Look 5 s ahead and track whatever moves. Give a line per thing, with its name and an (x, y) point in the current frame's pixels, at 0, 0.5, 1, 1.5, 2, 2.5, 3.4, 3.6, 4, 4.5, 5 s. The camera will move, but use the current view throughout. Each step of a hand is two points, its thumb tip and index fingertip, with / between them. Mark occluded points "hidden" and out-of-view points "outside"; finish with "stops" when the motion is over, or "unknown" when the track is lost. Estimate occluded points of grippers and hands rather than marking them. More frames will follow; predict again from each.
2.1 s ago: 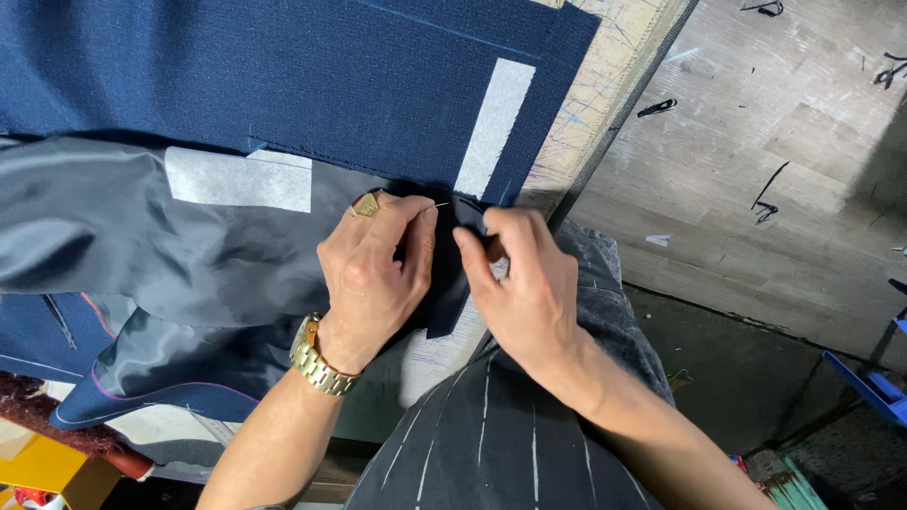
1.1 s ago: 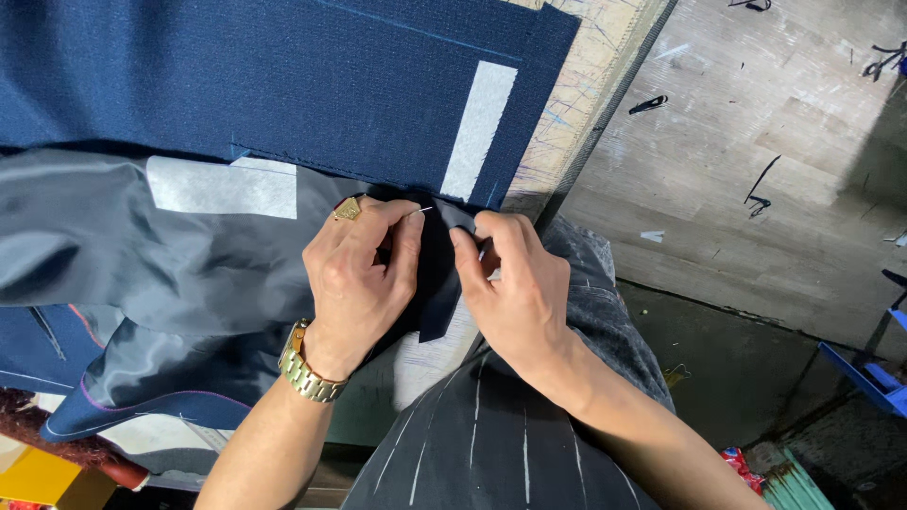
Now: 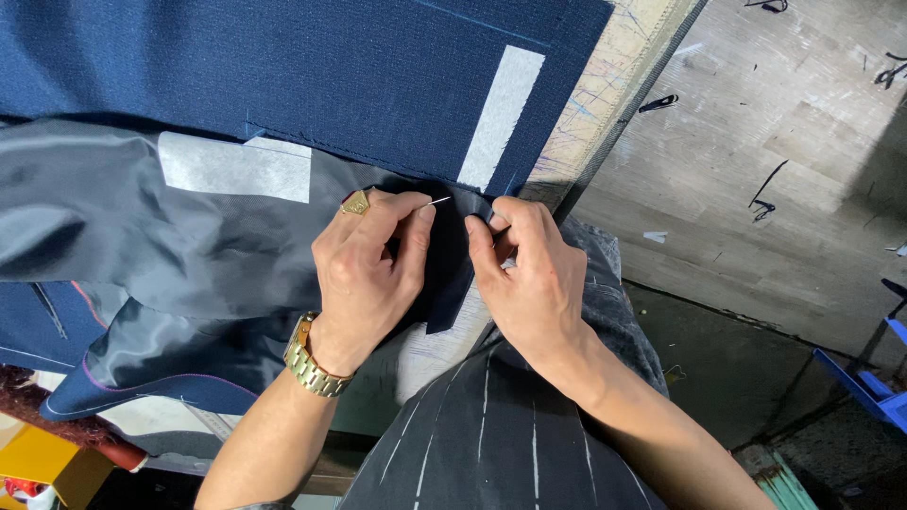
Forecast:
navy jacket with grey lining: (283, 169) (282, 168) (283, 169) (284, 168) (286, 168) (288, 169) (273, 176) (270, 177) (266, 182) (265, 180) (257, 184)
left hand: (426, 201)/(432, 205) (430, 200)/(436, 202) (426, 199)/(436, 200) (426, 196)/(435, 198) (428, 197)/(438, 200) (424, 200)/(435, 202) (429, 212)/(429, 215) (427, 210)/(427, 214) (416, 212)/(416, 211) (394, 217)/(406, 224) (404, 211)/(416, 217)
right hand: (475, 219)/(492, 214) (472, 218)/(493, 214) (473, 218)/(493, 214) (475, 218)/(492, 216) (452, 239)/(459, 243) (452, 242)/(457, 254) (481, 191)/(468, 184) (462, 174)/(448, 166) (449, 170)/(443, 167) (463, 199)/(472, 178) (463, 295)/(458, 276)

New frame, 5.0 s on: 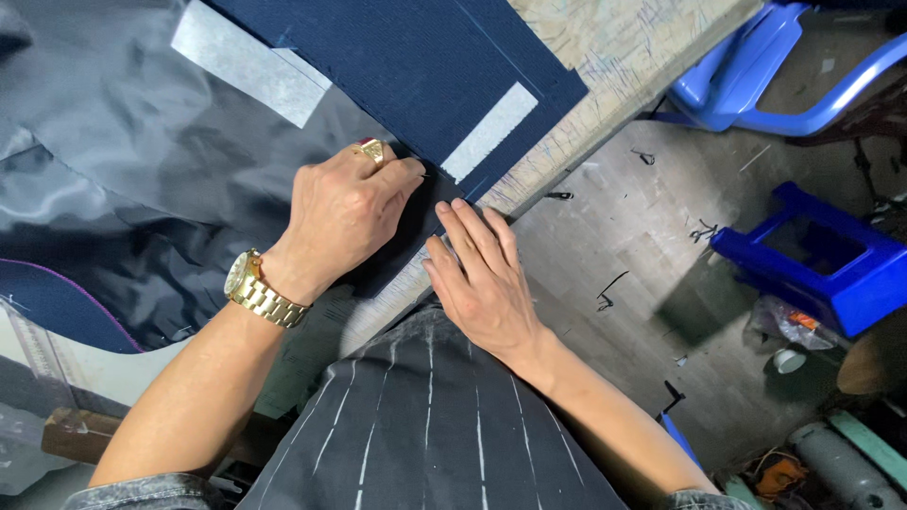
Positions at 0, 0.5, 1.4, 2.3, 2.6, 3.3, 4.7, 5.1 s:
sewing needle with white thread: (425, 174) (425, 177) (417, 178) (416, 177) (417, 179) (414, 178) (406, 169) (404, 167)
left hand: (408, 169)/(415, 178) (410, 172)/(414, 175) (406, 185)/(406, 183) (405, 185)/(405, 183) (408, 184)/(408, 183) (401, 177)/(405, 187) stops
right hand: (428, 257)/(429, 239) (415, 253)/(424, 236) (447, 199)/(444, 162) (447, 194)/(445, 164) (446, 195)/(442, 165) (444, 195)/(439, 160) (433, 189)/(436, 158) (431, 190)/(438, 163)

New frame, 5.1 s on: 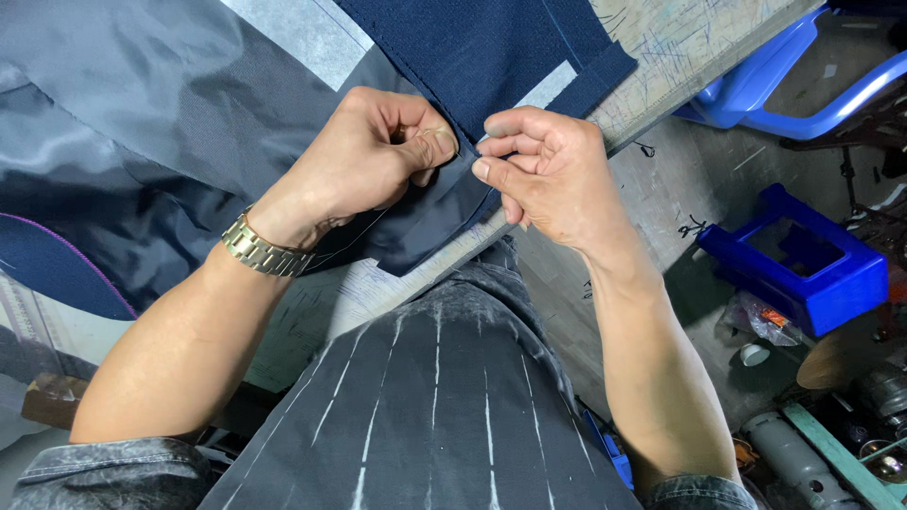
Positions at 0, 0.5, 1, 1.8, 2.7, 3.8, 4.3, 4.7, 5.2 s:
sewing needle with white thread: (451, 139) (452, 143) (452, 156) hidden (242, 156) (264, 147) (456, 160) stops
left hand: (452, 139)/(448, 163) (454, 140)/(446, 163) (440, 143)/(443, 161) (494, 190)/(483, 210) (240, 145)/(252, 138) (276, 138)/(277, 106) (444, 151)/(450, 152) stops
right hand: (476, 166)/(484, 137) (474, 165)/(482, 141) (470, 170)/(480, 151) (479, 172)/(487, 159) (482, 173)/(486, 150) (476, 169)/(488, 163) (487, 173)/(486, 155) stops

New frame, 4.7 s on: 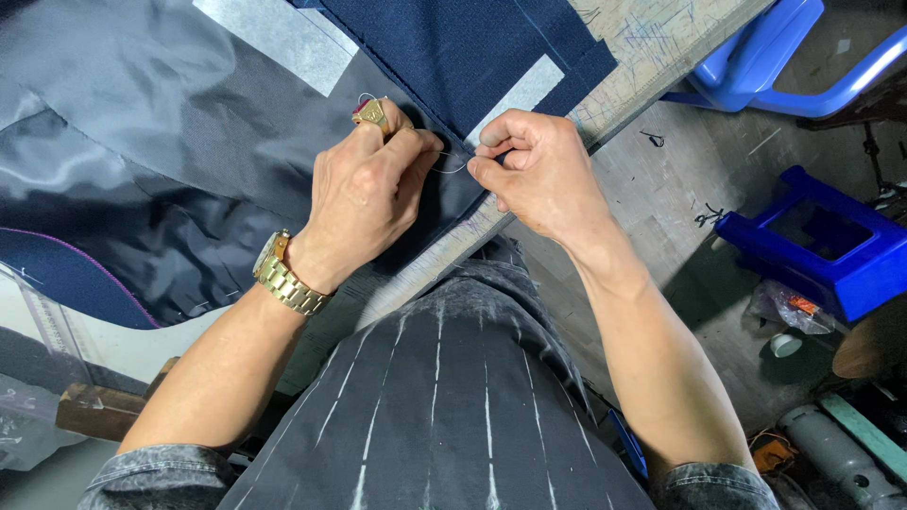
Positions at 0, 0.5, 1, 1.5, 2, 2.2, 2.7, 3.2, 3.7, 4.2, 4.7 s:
navy jacket with grey lining: (319, 57) (319, 58) (319, 57) (321, 60) (320, 60) (320, 58) (320, 60) (319, 61) (327, 84) (322, 62) (323, 60)
sewing needle with white thread: (445, 153) (446, 157) (447, 154) (457, 152) (453, 153) (452, 152) (444, 152) (446, 151) (450, 168) (388, 181) (292, 200)
left hand: (434, 149)/(436, 146) (435, 151)/(436, 151) (437, 149)/(437, 148) (443, 153)/(446, 156) (432, 145)/(437, 158) (426, 145)/(434, 161) (433, 139)/(425, 162) (446, 144)/(435, 166) (408, 162)/(435, 159) (465, 184)/(476, 200) (307, 196)/(305, 198)
right hand: (477, 169)/(475, 152) (478, 168)/(474, 151) (479, 171)/(476, 152) (477, 169)/(478, 141) (466, 170)/(469, 154) (467, 169)/(468, 158) (459, 169)/(459, 154) (457, 173)/(457, 155) (463, 182)/(464, 156) (490, 186)/(481, 165) (478, 178)/(484, 158)

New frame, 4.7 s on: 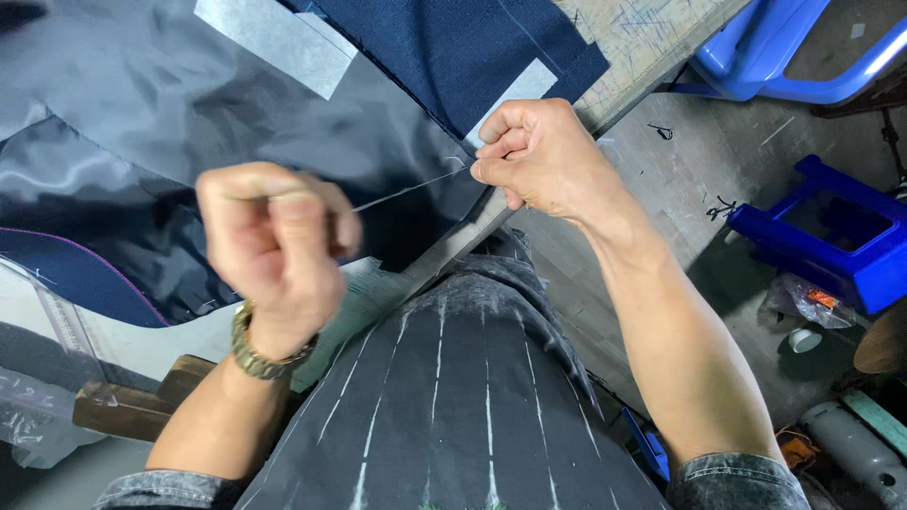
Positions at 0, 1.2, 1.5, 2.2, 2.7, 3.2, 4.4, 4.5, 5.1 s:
sewing needle with white thread: (283, 194) (379, 171) (425, 147) (478, 189) (484, 152) (488, 146) (491, 149) (492, 149) hidden
left hand: (298, 190)/(297, 193) (382, 168)/(396, 176) (430, 147)/(439, 157) (465, 178)/(473, 178) (469, 133)/(475, 140) (472, 127)/(483, 133) (475, 144)/(481, 146) (470, 143)/(479, 147) (457, 156)/(467, 150)
right hand: (474, 171)/(480, 152) (576, 94)/(594, 53) (522, 199)/(521, 191) (477, 217)/(479, 207) (476, 210)/(481, 202) (478, 209)/(483, 203) (482, 210)/(485, 207) (482, 210)/(486, 208) (498, 167)/(507, 147)

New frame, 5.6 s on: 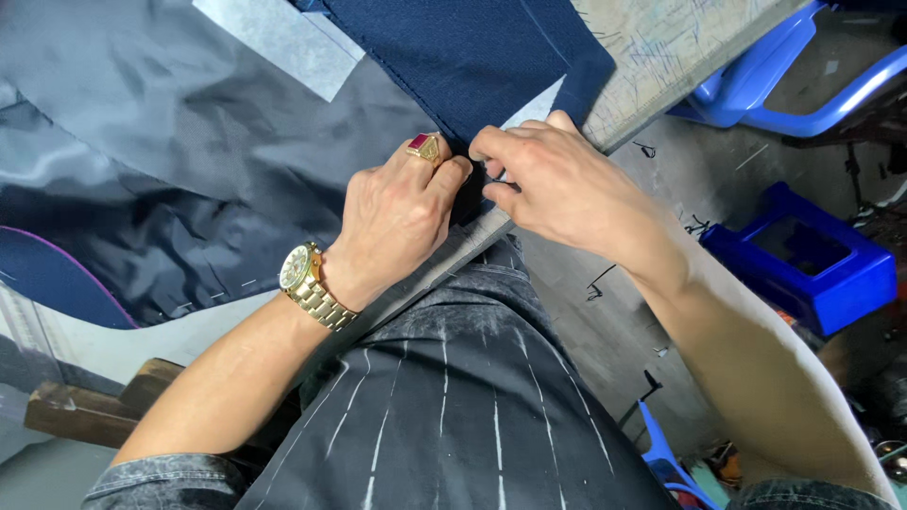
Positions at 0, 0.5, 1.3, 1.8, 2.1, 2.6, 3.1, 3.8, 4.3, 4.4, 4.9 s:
sewing needle with white thread: hidden hidden hidden (470, 168) (466, 170) (462, 174) (466, 183) (454, 173) (451, 177) stops
left hand: (444, 177)/(459, 165) (451, 189)/(457, 178) (448, 176)/(447, 182) (450, 162)/(443, 183) (464, 160)/(444, 183) (469, 165)/(449, 194) (466, 172)/(466, 181) (448, 161)/(440, 173) (451, 163)/(435, 187) (448, 163)/(434, 185) (455, 171)/(442, 186)
right hand: (493, 191)/(494, 178) (500, 186)/(485, 176) (496, 182)/(488, 171) (500, 188)/(483, 163) (495, 189)/(482, 167) (487, 194)/(483, 173) (485, 199)/(491, 176) (484, 207)/(484, 183) (484, 209)/(486, 188) (486, 209)/(487, 187) (490, 204)/(495, 199)

